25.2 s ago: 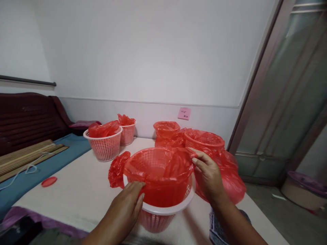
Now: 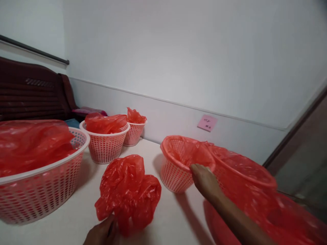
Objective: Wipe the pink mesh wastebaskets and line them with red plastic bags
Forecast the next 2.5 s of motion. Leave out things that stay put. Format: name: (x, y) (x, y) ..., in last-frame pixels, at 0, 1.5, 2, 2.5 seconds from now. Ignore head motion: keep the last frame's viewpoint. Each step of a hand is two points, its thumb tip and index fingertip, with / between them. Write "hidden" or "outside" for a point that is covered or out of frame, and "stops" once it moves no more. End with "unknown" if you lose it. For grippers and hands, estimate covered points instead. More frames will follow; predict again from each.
pink mesh wastebasket: (183, 167) outside outside outside
red plastic liner bag: (187, 152) outside outside outside
right hand: (195, 171)/(193, 175) outside unknown

